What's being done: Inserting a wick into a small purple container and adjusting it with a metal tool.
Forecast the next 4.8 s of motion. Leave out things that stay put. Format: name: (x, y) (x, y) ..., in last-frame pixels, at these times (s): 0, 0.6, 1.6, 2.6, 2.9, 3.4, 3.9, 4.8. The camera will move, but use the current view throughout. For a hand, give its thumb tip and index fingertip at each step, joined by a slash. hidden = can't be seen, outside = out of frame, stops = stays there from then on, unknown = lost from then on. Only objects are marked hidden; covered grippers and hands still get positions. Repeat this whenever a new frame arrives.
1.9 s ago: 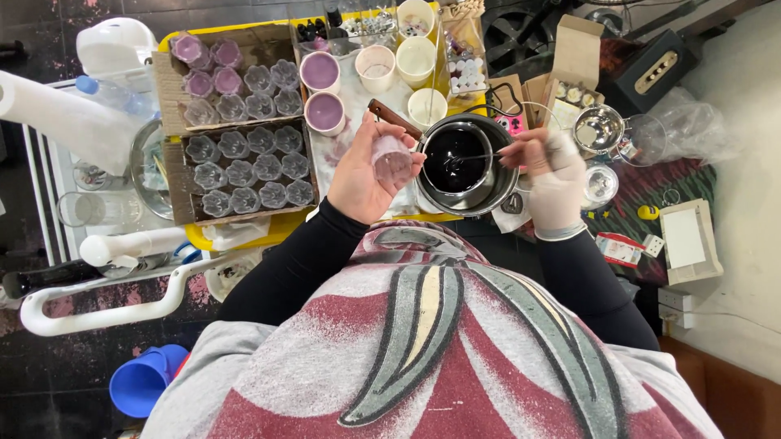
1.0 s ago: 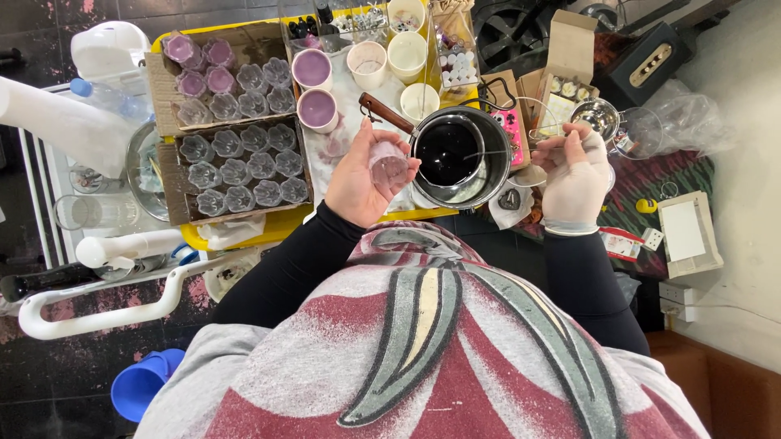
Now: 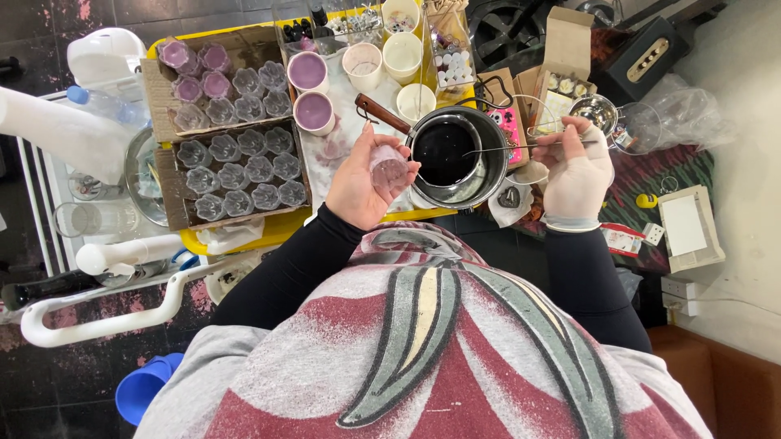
small translucent purple container: (388, 168) (395, 167) (429, 155) (429, 158) (435, 162) (443, 174) (442, 166) (439, 176)
thin metal tool: (530, 146) (547, 143) (458, 201) (516, 165) (475, 193) (493, 181) (503, 164) (491, 167)
left hand: (364, 127)/(394, 143) (373, 125)/(402, 142) (414, 116)/(437, 127) (405, 117)/(438, 132) (410, 116)/(443, 133) (426, 126)/(451, 147) (422, 122)/(447, 142) (425, 127)/(444, 150)
right hand: (575, 130)/(568, 120) (547, 119)/(549, 96) (461, 275)/(466, 236) (627, 160)/(587, 161) (481, 249)/(491, 221) (541, 198)/(514, 190) (593, 162)/(555, 152) (577, 128)/(543, 141)

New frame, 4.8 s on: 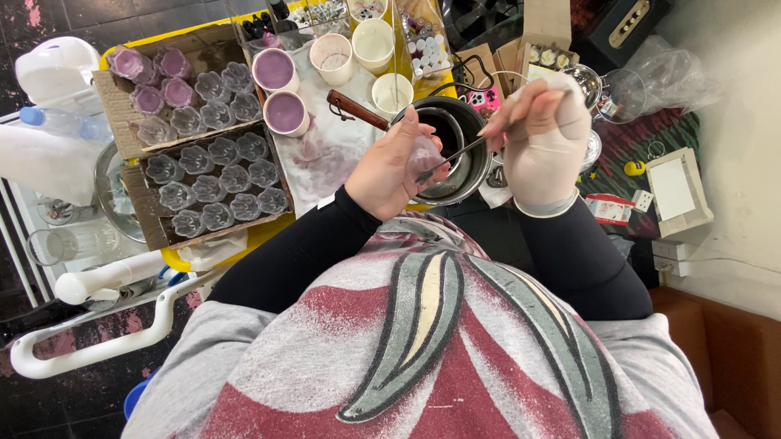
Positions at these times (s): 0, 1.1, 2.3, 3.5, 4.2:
small translucent purple container: (423, 160) (416, 149) (415, 146) (403, 141) (402, 139)
thin metal tool: (473, 145) (435, 192) (426, 206) (456, 177) (441, 179)
left hand: (403, 111)/(426, 133) (385, 104)/(416, 121) (380, 99)/(407, 116) (362, 95)/(402, 113) (357, 99)/(393, 110)
right hand: (556, 95)/(523, 113) (438, 262)/(454, 227) (441, 285)/(436, 257) (494, 251)/(484, 212) (475, 237)/(470, 211)

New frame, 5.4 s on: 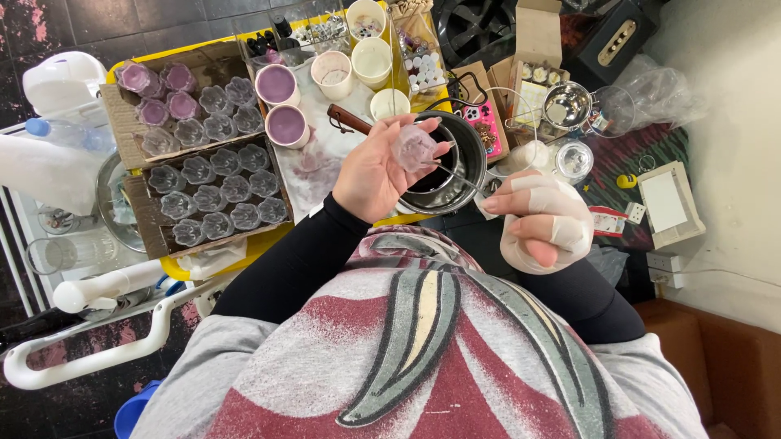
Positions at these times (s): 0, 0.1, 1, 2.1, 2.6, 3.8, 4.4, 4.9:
thin metal tool: (477, 188) (473, 187) (434, 187) (435, 187) (435, 191) (436, 192) (417, 202) (416, 203)
left hand: (389, 122)/(408, 119) (388, 120)/(409, 117) (386, 119)/(400, 128) (387, 118)/(397, 105) (382, 118)/(392, 106) (385, 122)/(394, 110) stops
right hand: (539, 267)/(515, 224) (523, 257)/(506, 218) (454, 234)/(455, 209) (465, 237)/(460, 213) (463, 235)/(463, 217) (455, 264)/(457, 224) (421, 277)/(427, 239) (424, 283)/(428, 244)

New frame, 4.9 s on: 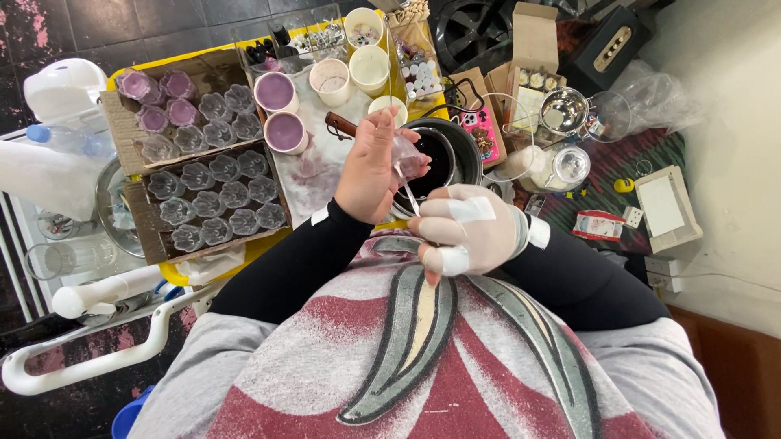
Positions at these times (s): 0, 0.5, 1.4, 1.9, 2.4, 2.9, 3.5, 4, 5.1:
small translucent purple container: (406, 157) (404, 160) (406, 161) (393, 166) (397, 159) (396, 156) (391, 155) (390, 157) (389, 163)
thin metal tool: (415, 206) (418, 211) (462, 183) (431, 198) (438, 202) (430, 186) (429, 181) (427, 191) (424, 208)
left hand: (380, 118)/(397, 113) (375, 124)/(393, 117) (379, 133)/(389, 121) (359, 122)/(392, 126) (374, 128)/(398, 128) (384, 123)/(407, 127) (373, 112)/(389, 136) (368, 114)/(384, 135) (361, 121)/(385, 140)
right hand: (422, 285)/(427, 247) (432, 299)/(438, 253) (535, 176)/(503, 185) (462, 254)/(454, 223) (482, 240)/(469, 216) (451, 251)/(450, 214) (445, 234)/(446, 205) (445, 241)/(448, 216) (455, 256)/(451, 229)

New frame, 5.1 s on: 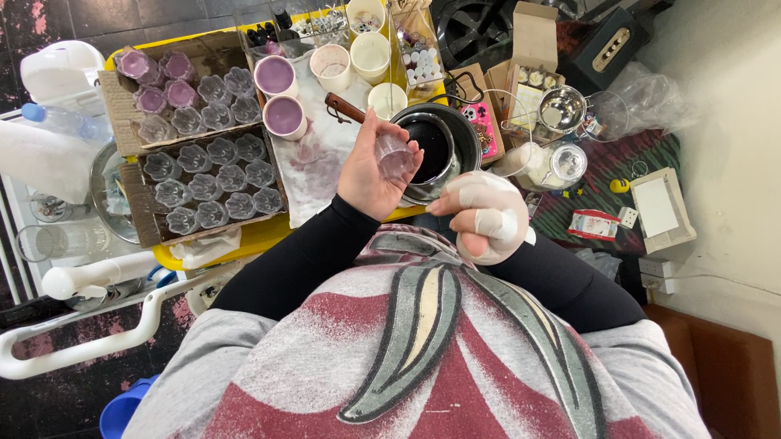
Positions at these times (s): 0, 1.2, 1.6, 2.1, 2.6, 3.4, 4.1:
thin metal tool: (430, 202) (429, 180) (415, 203) (422, 204) (421, 205) (445, 187) (441, 172)
right hand: (461, 252)/(456, 225) (450, 248)/(452, 213) (434, 284)/(440, 241) (441, 283)/(445, 238) (450, 290)/(449, 243) (479, 245)/(474, 217) (491, 228)/(473, 194)

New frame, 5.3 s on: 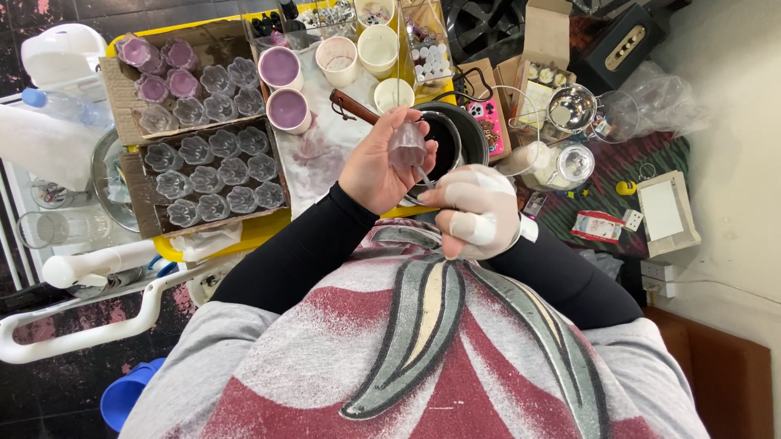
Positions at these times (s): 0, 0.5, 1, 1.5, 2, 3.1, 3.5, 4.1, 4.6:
small translucent purple container: (406, 145) (400, 144) (392, 143) (392, 142) (401, 146) (407, 157) (413, 160) (416, 156) (420, 144)
thin metal tool: (428, 184) (427, 187) (431, 176) (433, 180) (439, 193) (443, 203) (451, 208) (442, 215) (459, 214)
left hand: (397, 111)/(412, 118) (387, 110)/(400, 115) (379, 114)/(390, 117) (380, 113)/(390, 117) (389, 116)/(399, 120) (390, 124)/(409, 130) (399, 132)/(412, 133) (398, 123)/(410, 126) (393, 113)/(411, 112)
right hand: (438, 263)/(442, 218) (445, 253)/(445, 218) (475, 216)/(457, 198) (472, 231)/(462, 207) (460, 268)/(462, 227) (451, 259)/(462, 231) (460, 267)/(467, 243) (450, 302)/(465, 262) (461, 302)/(482, 257)

